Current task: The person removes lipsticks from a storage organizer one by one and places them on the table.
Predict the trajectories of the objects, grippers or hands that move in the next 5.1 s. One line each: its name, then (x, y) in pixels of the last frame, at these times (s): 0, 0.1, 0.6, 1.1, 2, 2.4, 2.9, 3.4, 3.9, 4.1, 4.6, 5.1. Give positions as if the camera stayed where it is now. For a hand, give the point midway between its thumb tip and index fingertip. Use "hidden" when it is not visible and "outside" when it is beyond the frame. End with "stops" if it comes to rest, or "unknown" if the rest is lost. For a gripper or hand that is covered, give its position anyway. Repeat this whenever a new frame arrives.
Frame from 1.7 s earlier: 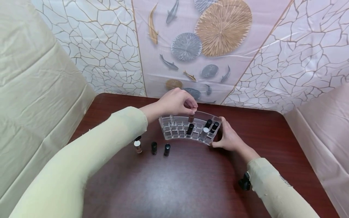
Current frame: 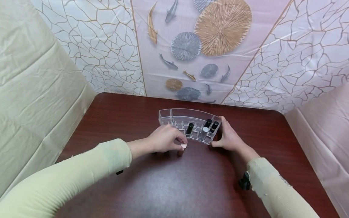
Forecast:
black lipstick tube: (190, 128) (190, 128) (190, 128) (190, 128) (190, 128) (190, 128) (190, 128) (190, 128) (191, 129) (192, 128) (194, 136) (196, 146)
left hand: (188, 147) (188, 147) (186, 148) (186, 148) (190, 137) (194, 126) (196, 123) (196, 126) (197, 126) (198, 126) (200, 133) (202, 143)

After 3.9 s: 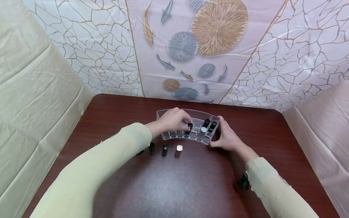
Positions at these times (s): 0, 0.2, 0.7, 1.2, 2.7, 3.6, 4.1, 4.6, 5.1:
black lipstick tube: (189, 129) (190, 128) (192, 136) (194, 146) (194, 152) stops
left hand: (195, 126) (196, 126) (198, 133) (200, 144) (199, 145) (170, 117) (165, 119) stops

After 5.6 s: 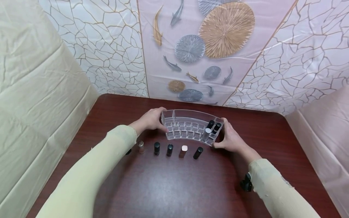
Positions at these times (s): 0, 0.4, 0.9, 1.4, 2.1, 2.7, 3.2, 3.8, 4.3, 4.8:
black lipstick tube: (210, 125) (210, 125) (210, 125) (210, 125) (210, 125) (210, 125) (210, 125) (210, 125) (210, 123) (214, 119)
right hand: (219, 131) (219, 131) (219, 131) (218, 131) (220, 129) (225, 120) (216, 119) (213, 121) (214, 119) (219, 113)

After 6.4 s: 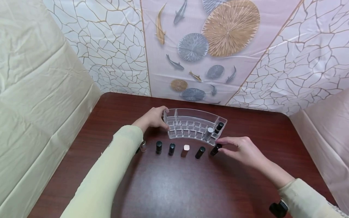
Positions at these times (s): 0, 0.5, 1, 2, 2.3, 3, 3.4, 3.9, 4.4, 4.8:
translucent silver-topped lipstick: (208, 134) (208, 134) (208, 134) (208, 134) (208, 134) (208, 134) (208, 134) (208, 135) (209, 134) (217, 133)
right hand: (221, 145) (218, 149) (217, 150) (214, 130) (212, 129) (209, 129) (209, 129) (210, 129) (214, 129) (222, 131)

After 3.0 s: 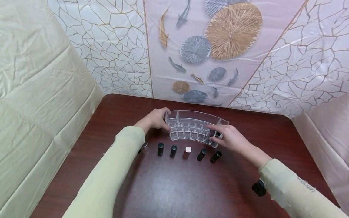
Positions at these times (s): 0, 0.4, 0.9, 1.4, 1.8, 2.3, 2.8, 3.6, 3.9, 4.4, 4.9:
translucent silver-topped lipstick: (210, 136) (210, 136) (210, 137) (211, 136) (219, 135) (231, 142) (237, 152) (230, 159) stops
right hand: (211, 131) (211, 131) (212, 131) (216, 131) (224, 133) (237, 140) (240, 150) (234, 155) (235, 156) (235, 154) (238, 142)

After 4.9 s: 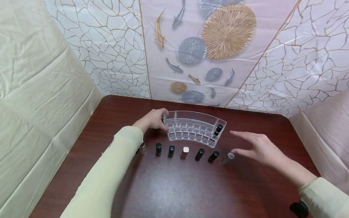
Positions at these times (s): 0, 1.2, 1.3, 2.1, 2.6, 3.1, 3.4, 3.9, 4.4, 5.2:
black lipstick with metallic band: (219, 130) (219, 130) (219, 130) (218, 129) (217, 129) (223, 129) (230, 130) (239, 139) (244, 148) (244, 157)
right hand: (234, 141) (223, 127) (222, 127) (220, 127) (221, 127) (226, 128) (233, 130) (244, 136) (249, 146) (249, 153)

